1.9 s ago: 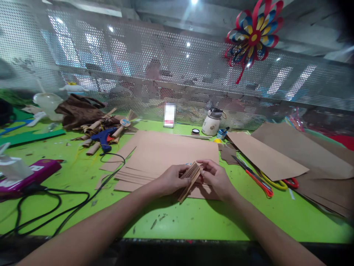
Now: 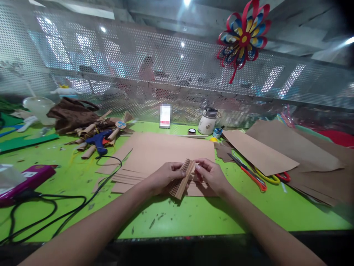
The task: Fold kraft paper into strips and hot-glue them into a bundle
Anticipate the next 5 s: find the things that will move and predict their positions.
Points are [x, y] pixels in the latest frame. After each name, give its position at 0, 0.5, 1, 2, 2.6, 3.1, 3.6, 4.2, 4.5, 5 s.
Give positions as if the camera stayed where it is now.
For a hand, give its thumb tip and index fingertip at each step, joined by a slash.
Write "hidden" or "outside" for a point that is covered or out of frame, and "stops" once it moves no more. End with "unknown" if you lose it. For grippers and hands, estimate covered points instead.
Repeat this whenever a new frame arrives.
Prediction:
pleated kraft paper bundle: [183, 179] [180, 177] [182, 179] [184, 178] [185, 182] [190, 165] [190, 164] [184, 165] [183, 162] [181, 168]
left hand: [188, 174]/[193, 168] [185, 171]/[190, 167] [187, 174]/[195, 172] [190, 174]/[198, 171] [190, 174]/[199, 180] [189, 167]/[193, 162] [185, 166]/[190, 160] [180, 160]/[178, 159] [181, 159]/[180, 159] [183, 160]/[187, 166]
right hand: [196, 166]/[193, 163] [194, 168]/[191, 169] [197, 167]/[197, 173] [200, 171]/[193, 158] [198, 169]/[195, 166] [203, 161]/[202, 160] [201, 161]/[200, 161] [196, 171]/[198, 170] [194, 173]/[196, 174] [189, 178]/[188, 181]

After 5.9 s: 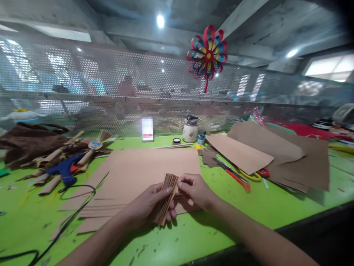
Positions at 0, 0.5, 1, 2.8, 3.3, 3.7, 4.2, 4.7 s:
pleated kraft paper bundle: [165, 199] [167, 190] [165, 206] hidden hidden [167, 195] [186, 213] [141, 170]
blue hot glue gun: [64, 168] [64, 168] [64, 168] [61, 171] [56, 163] [112, 103] [190, 113] [186, 144]
left hand: [173, 188]/[175, 198] [175, 189]/[175, 206] [175, 198]/[176, 209] unknown
right hand: [176, 183]/[181, 190] [175, 185]/[175, 184] [178, 198]/[167, 180] [57, 185]/[67, 176] [46, 181]/[64, 174] [90, 117]/[98, 115] [183, 128]/[184, 124] [183, 154]/[177, 153]

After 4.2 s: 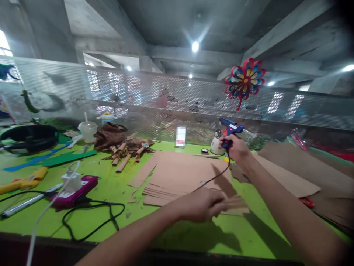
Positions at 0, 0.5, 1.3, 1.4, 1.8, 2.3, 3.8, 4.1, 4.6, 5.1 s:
pleated kraft paper bundle: [231, 205] [188, 166] [192, 170] [192, 170] [192, 171] [192, 174] stops
blue hot glue gun: [231, 127] [231, 152] [217, 164] [217, 164] [217, 163] [217, 165] hidden [217, 165] [219, 162] [216, 167]
left hand: [227, 209]/[223, 215] [193, 164]/[191, 168] [200, 172]/[197, 175] [200, 173]/[197, 174] [198, 172]/[198, 174] [198, 171]/[197, 174] [196, 174]/[197, 176] [195, 173]/[197, 174] stops
right hand: [224, 139]/[225, 136] [226, 160]/[219, 158] [219, 174]/[217, 180] stops

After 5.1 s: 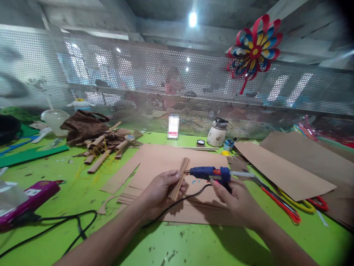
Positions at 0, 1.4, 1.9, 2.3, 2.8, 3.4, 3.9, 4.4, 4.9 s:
blue hot glue gun: [212, 174] [219, 165] [215, 170] [218, 165] [213, 173] [215, 169] [212, 174] [213, 174] [210, 177]
right hand: [213, 183]/[220, 197] [219, 175]/[221, 188] [216, 179]/[220, 192] [219, 176]/[220, 186] [213, 183]/[215, 192] [214, 180]/[219, 192] [212, 186]/[214, 197] [213, 184]/[218, 198] [212, 187]/[214, 198]

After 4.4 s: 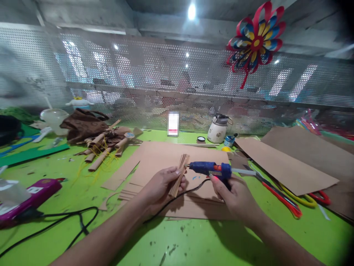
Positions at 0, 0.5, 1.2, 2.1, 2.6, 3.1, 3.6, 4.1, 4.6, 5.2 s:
pleated kraft paper bundle: [179, 175] [178, 175] [178, 175] [176, 175] [178, 176] [176, 175] [176, 175] [176, 174] [174, 173] [172, 171]
blue hot glue gun: [212, 169] [210, 172] [208, 176] [202, 184] [206, 178] [203, 183] [203, 183] [204, 180] [202, 183] [199, 187]
left hand: [184, 173]/[186, 174] [182, 173]/[183, 174] [181, 172]/[182, 174] [181, 172]/[182, 175] [181, 173]/[181, 175] [180, 172]/[182, 176] [180, 172]/[181, 175] [180, 172]/[180, 174] [178, 169]/[180, 173] [176, 169]/[178, 172]
right hand: [213, 180]/[218, 193] [211, 182]/[214, 193] [209, 186]/[211, 195] [205, 195]/[201, 199] [207, 188]/[204, 191] [204, 193]/[200, 194] [204, 194]/[202, 196] [204, 191]/[205, 200] [202, 195]/[200, 197] [201, 199]/[194, 194]

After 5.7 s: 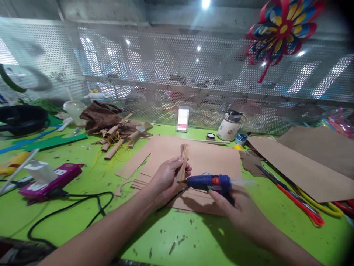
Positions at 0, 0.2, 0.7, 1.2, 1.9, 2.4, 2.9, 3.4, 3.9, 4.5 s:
pleated kraft paper bundle: [183, 163] [182, 164] [183, 165] [188, 167] [192, 170] stops
blue hot glue gun: [211, 183] [212, 179] [213, 177] [220, 168] [227, 161] [230, 159] [229, 162] [226, 164] [236, 158] [231, 162]
left hand: [185, 161]/[188, 164] [185, 161]/[188, 165] [186, 161]/[189, 166] [190, 164]/[192, 166] [194, 166]/[196, 169] [196, 168]/[198, 171] [194, 166]/[195, 169] [194, 166]/[196, 169] [197, 168]/[198, 170] [196, 167]/[196, 169]
right hand: [212, 193]/[204, 189] [214, 191]/[207, 189] [215, 187]/[220, 203] [220, 179]/[226, 194] [226, 172]/[229, 184] [228, 169]/[230, 182] [227, 173]/[230, 186] [225, 174]/[230, 191] [234, 166]/[235, 183] [230, 170]/[236, 190]

